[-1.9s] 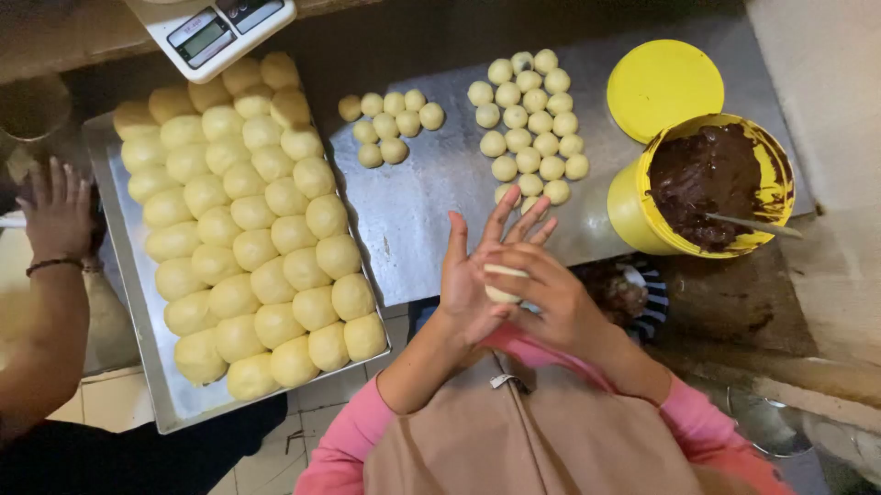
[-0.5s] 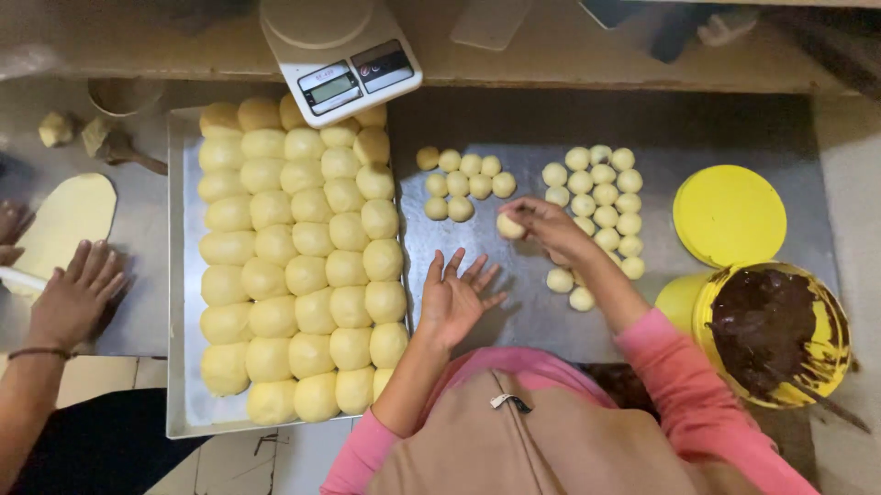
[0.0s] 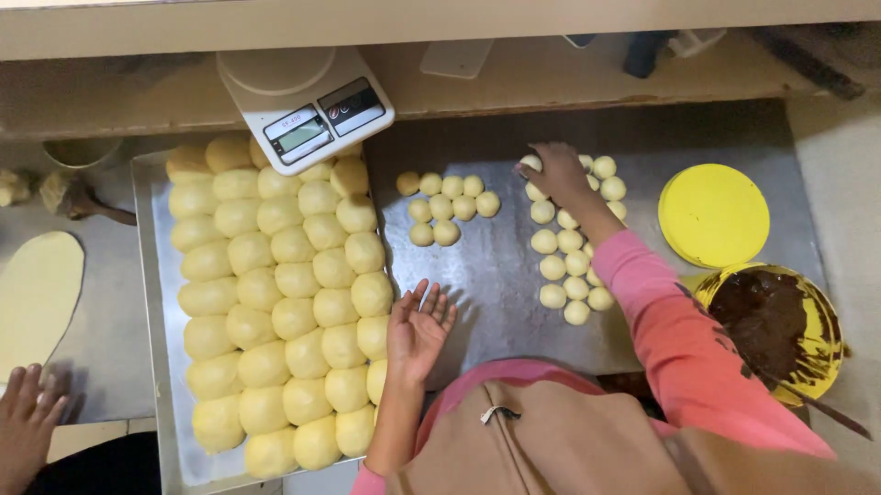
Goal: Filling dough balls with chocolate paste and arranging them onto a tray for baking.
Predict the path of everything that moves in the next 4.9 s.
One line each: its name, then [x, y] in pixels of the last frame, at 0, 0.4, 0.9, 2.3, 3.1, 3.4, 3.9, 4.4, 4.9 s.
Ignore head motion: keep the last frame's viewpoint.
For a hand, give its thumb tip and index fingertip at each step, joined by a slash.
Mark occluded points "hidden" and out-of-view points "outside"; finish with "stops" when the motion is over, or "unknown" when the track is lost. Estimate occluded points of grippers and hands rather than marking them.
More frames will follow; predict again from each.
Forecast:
small dough ball: [464, 208] [464, 208] [464, 208] [529, 310] [594, 344] [603, 344] [592, 358] [530, 336] [530, 343]
metal spoon: [826, 410] [826, 410] [826, 410] [826, 410] [826, 410] [826, 410] [826, 410] [813, 380] [809, 385]
left hand: [408, 293]/[423, 282] [417, 290]/[427, 280] [416, 292]/[425, 282] [520, 304]/[542, 301] [606, 381]/[596, 348] [620, 340]/[602, 347] [614, 368]/[604, 358] [540, 341]/[537, 333] [541, 340]/[542, 341]
right hand: [520, 167]/[530, 146] [764, 89]/[758, 89] [814, 70]/[862, 48] [548, 323]/[549, 299] [615, 341]/[602, 346] [624, 346]/[613, 354] [624, 345]/[607, 355] [832, 381]/[860, 401] [803, 375]/[786, 370]

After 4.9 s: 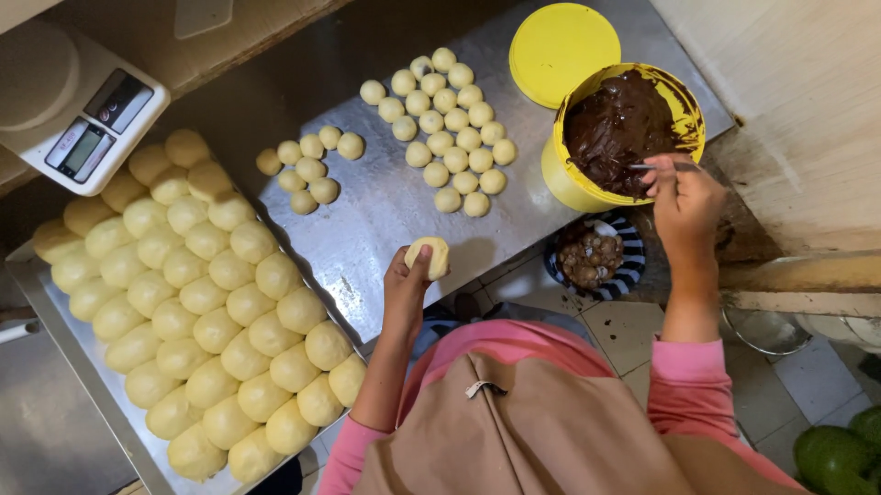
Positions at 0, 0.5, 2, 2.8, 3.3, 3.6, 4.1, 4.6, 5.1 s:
small dough ball: [428, 257] [445, 251] [477, 234] [482, 257] [486, 245] [495, 247] [481, 250] [455, 269] [435, 290]
metal spoon: [661, 168] [681, 170] [539, 224] [543, 246] [578, 235] [588, 221] [708, 175] [680, 207] [680, 207]
left hand: [423, 249]/[433, 250] [442, 249]/[450, 241] [447, 237]/[470, 238] [445, 248]/[475, 247] [450, 247]/[485, 237] [458, 253]/[493, 241] [469, 285]/[474, 249] [458, 307]/[436, 252] [449, 326]/[411, 262]
right hand: [660, 161]/[648, 164] [699, 156]/[674, 168] [583, 215]/[564, 218] [606, 224]/[584, 236] [645, 224]/[621, 224] [653, 212]/[628, 214] [722, 159]/[706, 168] [686, 187]/[770, 177] [464, 299]/[463, 262]

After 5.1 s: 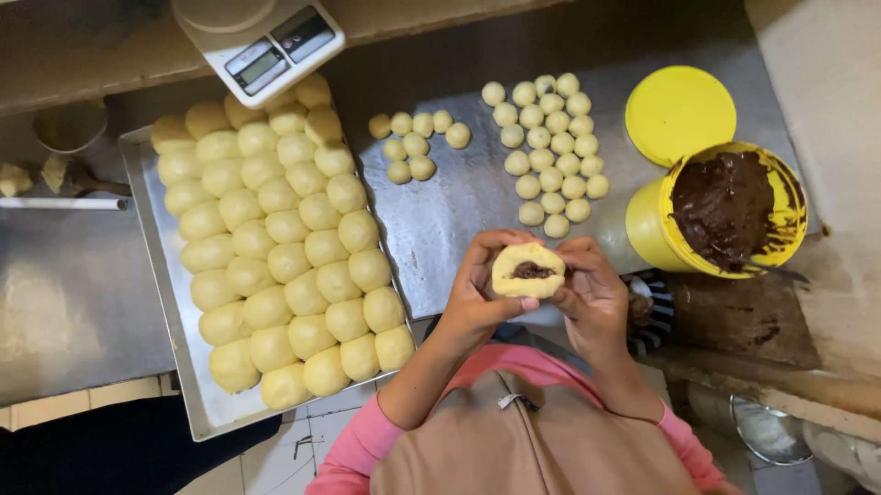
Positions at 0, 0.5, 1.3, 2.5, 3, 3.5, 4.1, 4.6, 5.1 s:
small dough ball: [527, 271] [510, 270] [474, 278] [446, 324] [469, 329] [462, 326] [483, 317] [475, 299] [457, 301]
left hand: [538, 305]/[517, 238] [499, 279]/[485, 291] [453, 312]/[455, 295] [444, 348]/[442, 345] [457, 343]/[441, 316] [434, 345]/[450, 326] [466, 328]/[467, 310] [481, 328]/[456, 290] [441, 319]/[452, 316]
right hand: [549, 290]/[556, 256] [515, 275]/[551, 249] [500, 254]/[510, 215] [464, 276]/[442, 307] [474, 324]/[470, 307] [488, 350]/[464, 298] [497, 300]/[479, 291] [505, 280]/[487, 276] [506, 309]/[461, 272]

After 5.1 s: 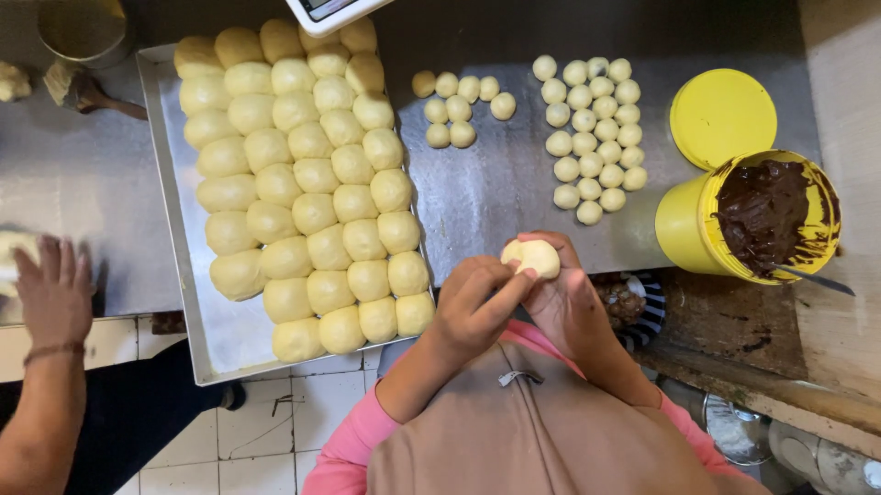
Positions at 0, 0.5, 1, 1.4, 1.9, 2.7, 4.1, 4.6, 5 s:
small dough ball: [533, 260] [549, 263] [539, 260] [522, 266] [499, 279] [350, 361] [327, 344] [396, 319] [403, 325]
left hand: [522, 274]/[538, 271] [540, 287]/[544, 276] [535, 271]/[520, 229] [523, 259]/[525, 249] [497, 274]/[503, 266] [330, 223]/[380, 187] [279, 244]/[327, 198] [349, 209]/[401, 187] [367, 217]/[423, 187]
right hand: [584, 272]/[525, 237] [578, 241]/[535, 243] [574, 245]/[540, 237] [541, 244]/[512, 228] [521, 235]/[492, 238] [380, 359]/[352, 299] [382, 309]/[372, 296] [409, 293]/[408, 279] [408, 310]/[401, 299]

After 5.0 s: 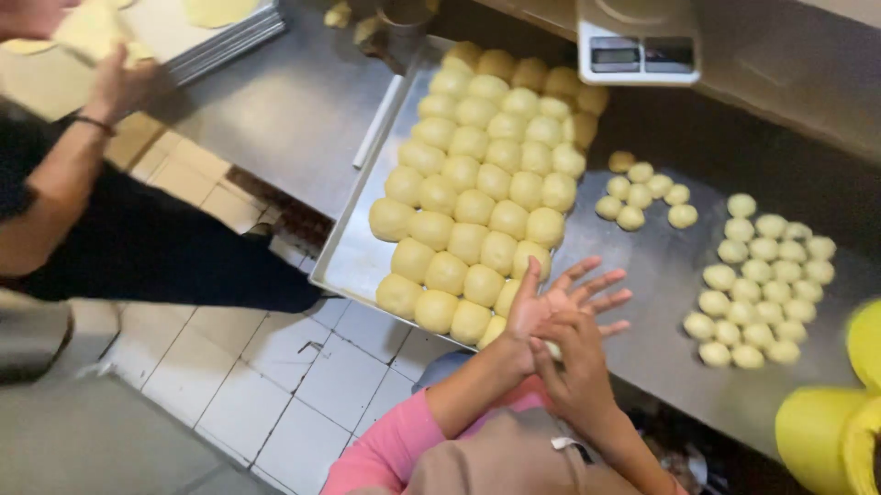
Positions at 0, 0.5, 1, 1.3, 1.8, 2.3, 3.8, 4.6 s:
small dough ball: [552, 349] [607, 368] [649, 310] [707, 220] [690, 211] [703, 202] stops
small dough ball: [683, 216] [683, 216] [683, 216] [683, 216] [683, 216] [670, 219] [598, 271] [590, 260]
left hand: [530, 254]/[596, 257] [596, 313]/[626, 319] [582, 288]/[586, 285] [536, 288]/[547, 282] [525, 289]/[534, 284] [528, 289]/[541, 286] [596, 272]/[587, 266] [579, 256]/[584, 254]
right hand: [534, 345]/[535, 332] [612, 378]/[623, 343] [672, 306]/[658, 299] [705, 218]/[715, 208] [696, 222]/[705, 193] [668, 220]/[681, 213] [605, 263]/[602, 258] [590, 271]/[581, 256]

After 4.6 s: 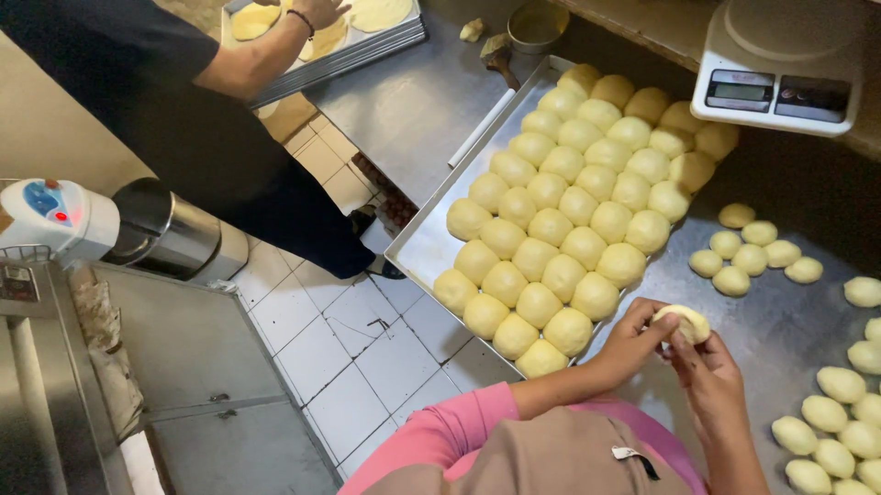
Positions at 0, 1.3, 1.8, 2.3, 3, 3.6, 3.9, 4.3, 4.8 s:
small dough ball: [683, 325] [692, 350] [708, 360] [692, 357] [709, 408] [775, 479] outside outside outside
left hand: [672, 318]/[679, 319] [692, 343]/[688, 343] [698, 350]/[693, 357] [691, 346]/[694, 355] [710, 390]/[712, 384] [781, 456]/[775, 470] outside [802, 490]/[806, 493] outside
right hand: [682, 341]/[676, 322] [738, 347]/[707, 339] [732, 346]/[718, 353] [724, 347]/[709, 344] [716, 391]/[728, 392] outside outside outside outside

